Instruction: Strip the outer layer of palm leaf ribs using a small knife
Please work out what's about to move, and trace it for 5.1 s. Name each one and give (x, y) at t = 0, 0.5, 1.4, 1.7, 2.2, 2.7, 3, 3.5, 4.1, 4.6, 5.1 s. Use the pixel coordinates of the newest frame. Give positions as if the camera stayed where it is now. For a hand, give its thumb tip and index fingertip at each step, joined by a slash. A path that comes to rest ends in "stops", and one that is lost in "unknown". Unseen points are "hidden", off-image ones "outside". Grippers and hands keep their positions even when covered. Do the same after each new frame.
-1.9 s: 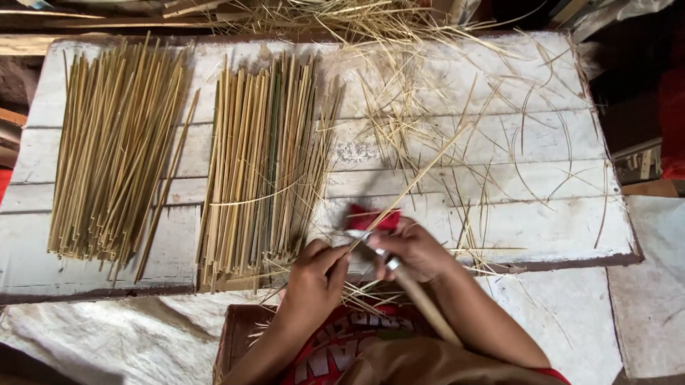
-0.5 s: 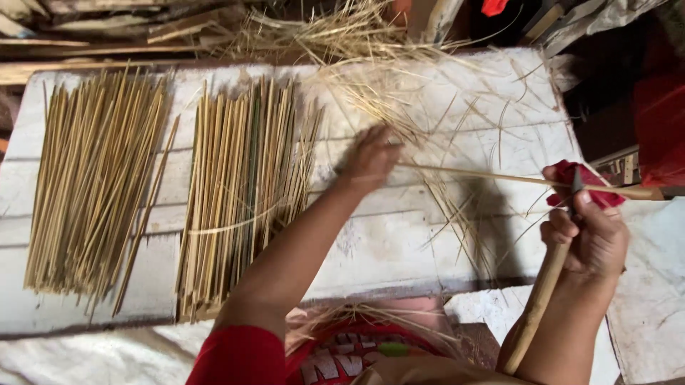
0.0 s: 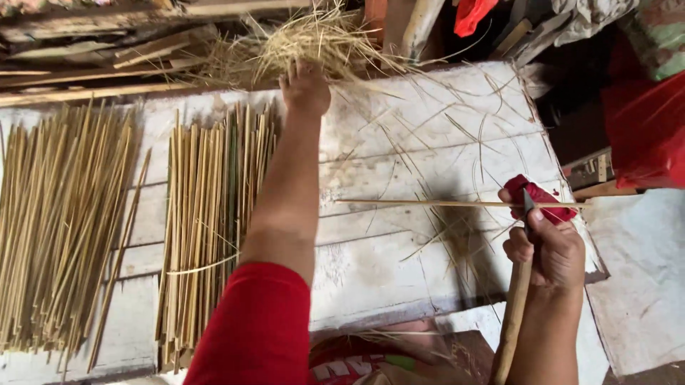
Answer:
knife with long wooden handle: (519, 283) (523, 302) (353, 353) (415, 265) (372, 340) (421, 249) (359, 311) (344, 342) (342, 340) (353, 338) (436, 295)
thin palm leaf rib: (462, 203) (479, 249) (313, 256) (291, 286) (319, 218) (307, 216) (316, 225) (321, 229) (321, 231) (327, 232) (323, 262)
bunch of thin palm shavings: (312, 48) (314, 64) stops
left hand: (321, 87)/(322, 61) (357, 332)/(368, 296) (277, 344)/(282, 337) (261, 380)/(268, 368) (284, 301)/(283, 297) (264, 311)/(273, 296) (276, 307)/(286, 298) (283, 315)/(295, 305) (282, 320)/(288, 309) (279, 328)/(285, 316) (269, 344)/(272, 337)
right hand: (534, 217)/(519, 195) (543, 227)/(527, 215) (297, 318)/(286, 309) (359, 188)/(341, 176) (301, 265)/(294, 253) (372, 167)/(361, 146) (298, 257)/(291, 236) (297, 300)/(284, 287) (293, 301)/(280, 285) (316, 286)/(312, 280) (389, 210)/(377, 189)

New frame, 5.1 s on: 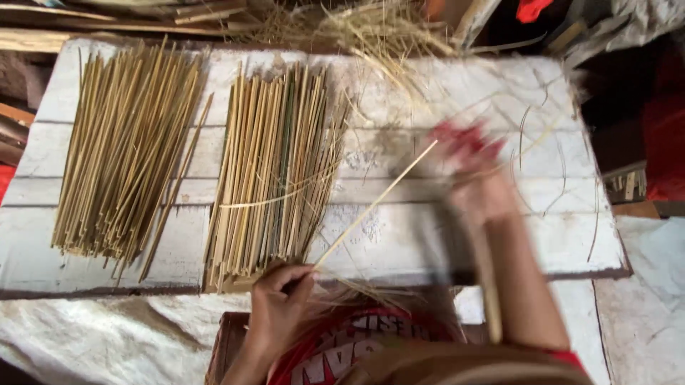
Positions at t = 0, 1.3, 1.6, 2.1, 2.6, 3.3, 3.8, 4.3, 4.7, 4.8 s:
knife with long wooden handle: (482, 244) (381, 271) (457, 222) (452, 234) (384, 270) (445, 244) (441, 250) (433, 248) (428, 260) (407, 275)
thin palm leaf rib: (371, 207) (373, 186) (368, 201) (370, 209) (377, 188) (371, 203) (367, 204) (336, 239) (333, 249) (341, 252)
left hand: (314, 274)/(317, 268) (318, 249)/(319, 241) (311, 260)/(311, 253) (307, 261)/(308, 257) (320, 237)/(318, 237) (303, 257)/(301, 253) (304, 247)/(305, 249) (338, 247)/(342, 241) (342, 249)/(346, 244) (342, 251)/(348, 247)
right hand: (447, 161)/(437, 141) (343, 227)/(332, 222) (421, 159)/(409, 151) (419, 171)/(411, 174) (349, 224)/(339, 211) (401, 182)/(390, 176) (396, 188)/(383, 178) (394, 194)/(384, 189) (392, 199)/(388, 202) (372, 226)/(363, 223)

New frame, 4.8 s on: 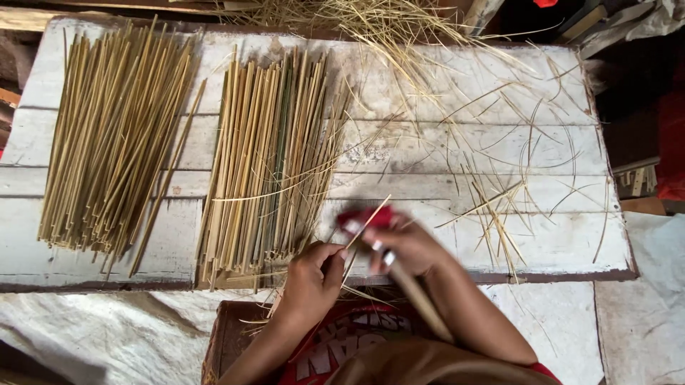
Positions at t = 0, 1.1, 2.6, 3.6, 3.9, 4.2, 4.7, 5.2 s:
knife with long wooden handle: (407, 282) (440, 266) (453, 255) (448, 243) (442, 261) (463, 237) (459, 252) (409, 285)
thin palm leaf rib: (338, 257) (324, 229) (342, 251) (354, 235) (342, 237) (345, 251) (341, 240) (339, 242)
left hand: (340, 256)/(346, 251) (272, 255)/(283, 246) (331, 273)/(339, 271) (343, 251)/(350, 247) (334, 259)/(341, 252) (334, 268)/(343, 264) (328, 268)/(334, 266) (322, 254)/(328, 252)
right hand: (372, 230)/(363, 227) (414, 198)/(395, 185) (407, 187)/(404, 192) (420, 154)/(414, 147) (403, 193)/(399, 169) (417, 171)/(401, 146) (418, 187)/(413, 181) (382, 221)/(374, 196)

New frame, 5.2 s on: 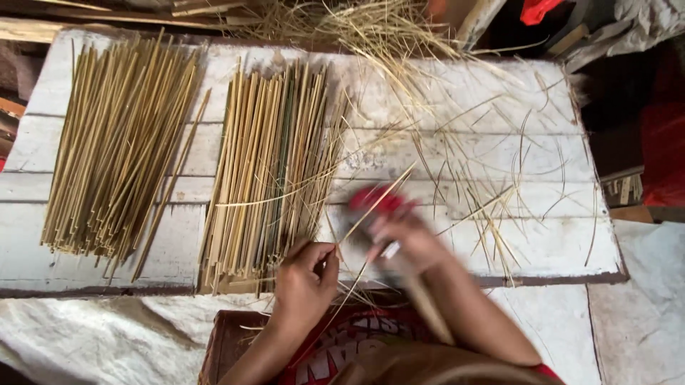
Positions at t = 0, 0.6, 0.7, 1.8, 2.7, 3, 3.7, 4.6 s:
knife with long wooden handle: (412, 280) (437, 260) (455, 245) (433, 260) (297, 198) (338, 204) (438, 283) (458, 268)
thin palm leaf rib: (342, 240) (334, 247) (331, 248) (312, 256) (156, 157) hidden hidden hidden
thin palm leaf rib: hidden hidden hidden hidden hidden hidden (240, 178) (386, 215)
left hand: (326, 251)/(332, 249) (329, 248)/(331, 248) (327, 253)/(328, 253) (311, 254)/(310, 255) (160, 168)/(163, 170) (170, 159)/(162, 159) (252, 194)/(247, 189) (335, 268)/(330, 251)
right hand: (384, 218)/(376, 194) (400, 200)/(383, 180) (424, 182)/(406, 162) (400, 200)/(387, 190) (207, 141)/(205, 133) (272, 146)/(263, 137) (414, 230)/(403, 219) (427, 205)/(412, 188)

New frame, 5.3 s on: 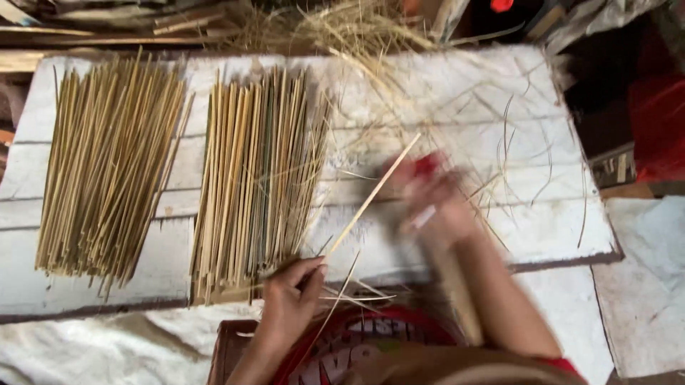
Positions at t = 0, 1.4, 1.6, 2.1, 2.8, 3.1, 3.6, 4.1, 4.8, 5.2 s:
knife with long wooden handle: (447, 262) (396, 266) (410, 242) (390, 262) (414, 223) (397, 261) (391, 254) (435, 226) (390, 264) (375, 277)
thin palm leaf rib: (366, 203) (356, 189) (356, 180) (350, 177) (352, 182) (347, 185) (349, 177) (349, 195) (350, 194) (357, 191)
left hand: (320, 267)/(325, 258) (316, 254)/(322, 250) (316, 258)/(319, 244) (309, 251)/(318, 250) (310, 260)/(314, 244) (314, 262)/(318, 246) (315, 254)/(327, 242) (311, 267)/(314, 254) (306, 265)/(314, 260) (311, 256)/(318, 251)
right hand: (438, 180)/(404, 172) (380, 190)/(367, 192) (355, 187)/(339, 175) (334, 218)/(317, 202) (361, 171)/(344, 160) (365, 225)/(358, 204) (347, 196)/(340, 183) (389, 164)/(382, 152) (341, 218)/(326, 207) (336, 224)/(324, 195)

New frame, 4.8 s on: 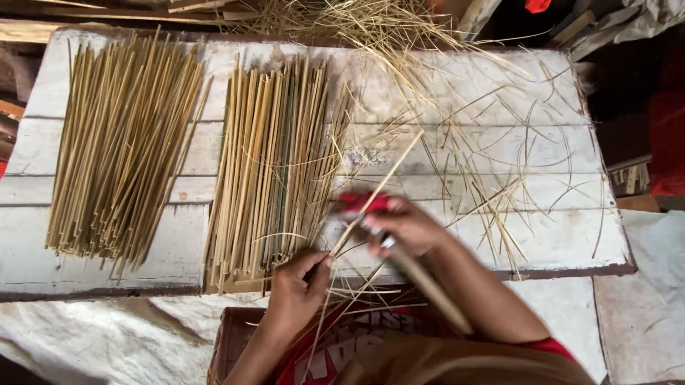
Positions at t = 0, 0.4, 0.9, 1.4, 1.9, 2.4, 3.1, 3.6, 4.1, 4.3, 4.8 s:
knife with long wooden handle: (412, 271) (398, 283) (391, 277) (396, 279) (395, 271) (405, 259) (449, 230) (414, 264) (410, 271) (456, 244) (462, 267)
thin palm leaf rib: (374, 197) (380, 194) (377, 189) (378, 198) (371, 187) (374, 183) (372, 190) (333, 243) (337, 251) (343, 250) (243, 154)
left hand: (325, 266)/(333, 262) (330, 258)/(337, 253) (328, 253)/(335, 249) (330, 254)/(333, 249) (322, 248)/(328, 242) (323, 245)/(326, 240) (319, 253)/(320, 245) (335, 241)/(340, 237) (340, 249)/(345, 245) (343, 243)/(350, 241) (265, 175)/(276, 163)
right hand: (364, 221)/(348, 209) (362, 227)/(348, 197) (361, 225)/(351, 214) (367, 223)/(349, 205) (354, 223)/(342, 214) (358, 218)/(347, 205) (401, 169)/(388, 155) (369, 214)/(353, 192) (370, 222)/(350, 192) (425, 172)/(413, 163) (443, 202)/(433, 191)

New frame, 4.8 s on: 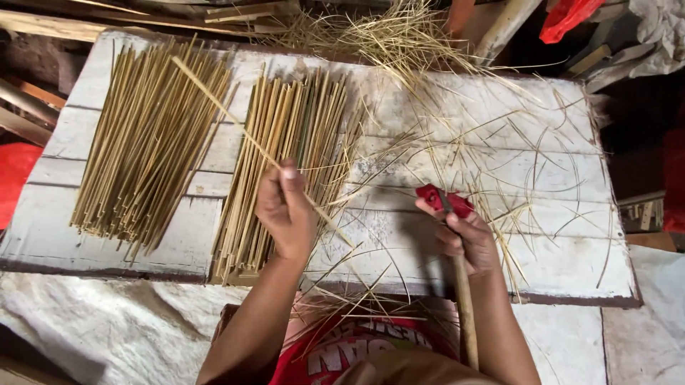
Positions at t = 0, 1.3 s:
knife with long wooden handle: (462, 280) (479, 281)
thin palm leaf rib: (263, 152) (396, 207)
left hand: (281, 173)/(293, 163) (302, 229)/(317, 230)
right hand: (448, 215)/(439, 203) (473, 208)/(468, 203)

